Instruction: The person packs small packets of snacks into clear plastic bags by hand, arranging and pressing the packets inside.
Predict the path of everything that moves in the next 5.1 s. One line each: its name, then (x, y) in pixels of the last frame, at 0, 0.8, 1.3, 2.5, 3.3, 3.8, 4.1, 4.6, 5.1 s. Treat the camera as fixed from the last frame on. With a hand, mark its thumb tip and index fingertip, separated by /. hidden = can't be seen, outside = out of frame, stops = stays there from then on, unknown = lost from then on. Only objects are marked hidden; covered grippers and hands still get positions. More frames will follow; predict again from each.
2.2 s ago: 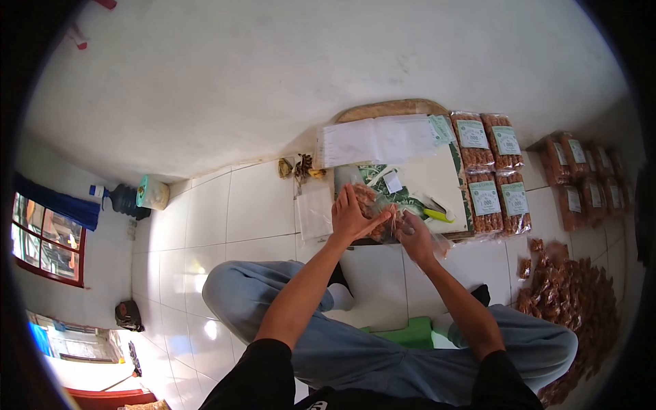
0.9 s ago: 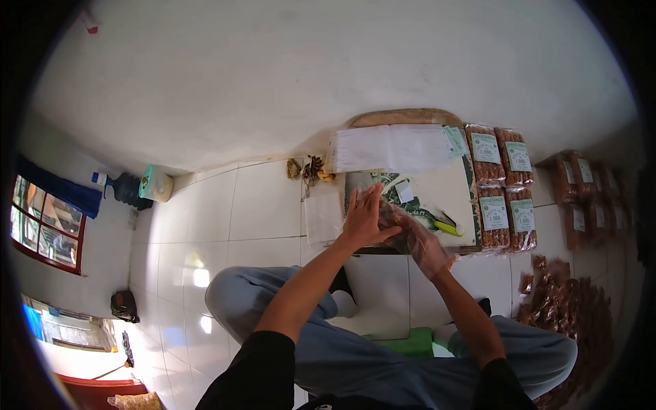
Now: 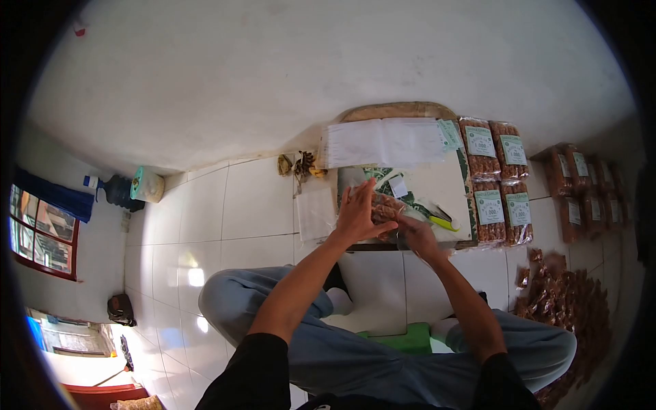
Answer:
left hand: (395, 227)/(370, 179) (382, 218)/(347, 179) (384, 220)/(349, 179) (378, 244)/(377, 193) (377, 246)/(383, 192) (375, 248)/(393, 196) (380, 248)/(393, 198) (381, 250)/(392, 195) (361, 201)/(345, 196)
right hand: (400, 225)/(399, 214) (399, 217)/(395, 211) (395, 219)/(398, 212) (397, 211)/(395, 209) (400, 219)/(396, 215) (401, 230)/(396, 224) (396, 243)/(387, 236) (395, 246)/(389, 245) (396, 237)/(388, 232)

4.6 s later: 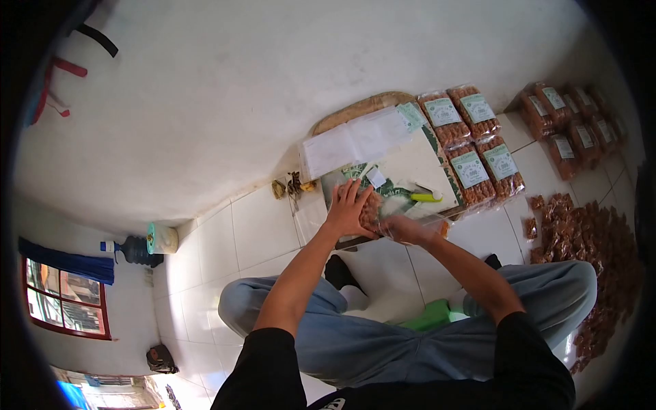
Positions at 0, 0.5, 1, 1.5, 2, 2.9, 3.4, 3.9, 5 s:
clear plastic bag of snack packets: (373, 212) (362, 208) (363, 209) (362, 207) (366, 208) (369, 206) (373, 206) (360, 203) (360, 203)
handful of small brown snack packets: hidden hidden hidden hidden hidden hidden (527, 221) (536, 199) (507, 218)
left hand: (374, 238)/(369, 186) (343, 199)/(331, 199) (356, 203)/(329, 198) (357, 195)/(328, 200) (375, 216)/(358, 183) (379, 235)/(378, 183) (391, 225)/(389, 181) (375, 230)/(367, 197) (382, 243)/(373, 206)
right hand: (385, 231)/(380, 232) (383, 223)/(376, 220) (385, 213)/(383, 205) (380, 217)/(376, 210) (384, 214)/(384, 195) (511, 229)/(515, 233) (521, 228)/(536, 218) (531, 196)/(543, 196) (506, 221)/(517, 214)

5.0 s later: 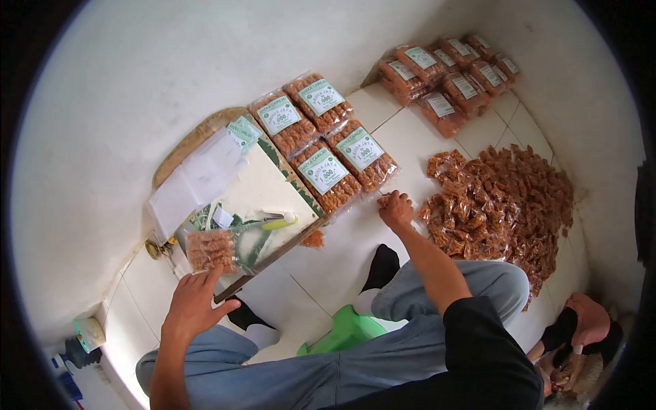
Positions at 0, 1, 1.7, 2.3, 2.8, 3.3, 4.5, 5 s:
handful of small brown snack packets: (386, 202) (384, 214) (378, 229) (234, 278) (191, 324) (188, 339) (254, 313) (265, 315)
left hand: (239, 305)/(217, 267) (234, 321)/(212, 279) (234, 321)/(213, 280) (204, 289)/(212, 268) (178, 315)/(186, 302) (178, 339)/(179, 317) (231, 325)/(247, 301) (250, 307)/(246, 297)
right hand: (386, 206)/(397, 193) (380, 221)/(390, 194) (375, 241)/(377, 217) (241, 294)/(220, 261) (208, 345)/(175, 322) (203, 346)/(184, 341) (267, 337)/(247, 319) (275, 336)/(260, 298)

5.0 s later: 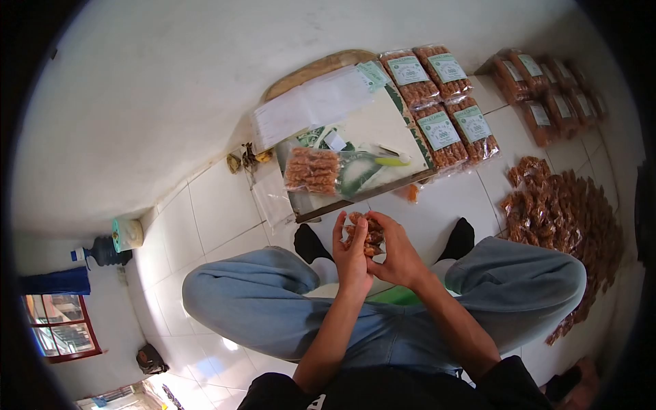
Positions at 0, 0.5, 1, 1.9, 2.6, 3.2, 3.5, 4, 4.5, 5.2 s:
clear plastic bag of snack packets: (323, 171) (323, 171) (325, 173) (325, 172) (328, 173) (327, 174) (326, 174) (331, 181) (339, 184) (340, 185)
handful of small brown snack packets: (367, 235) (413, 203) (423, 191) (414, 187) (397, 189) (375, 183) (371, 185) (353, 193) (351, 193) (346, 196)
left hand: (358, 221)/(349, 214) (373, 193)/(379, 196) (406, 202)/(391, 193) (400, 204)/(394, 206) (400, 208)/(395, 209) (394, 211)/(390, 210) (398, 213)/(394, 213) (400, 226)/(394, 223) (344, 214)/(331, 162) (350, 214)/(332, 161)
right hand: (366, 260)/(372, 214) (409, 223)/(422, 187) (426, 208)/(427, 176) (423, 204)/(418, 169) (404, 183)/(401, 183) (378, 195)/(381, 177) (375, 188)/(378, 177) (360, 179)/(352, 191) (370, 180)/(364, 183) (365, 190)/(357, 173)

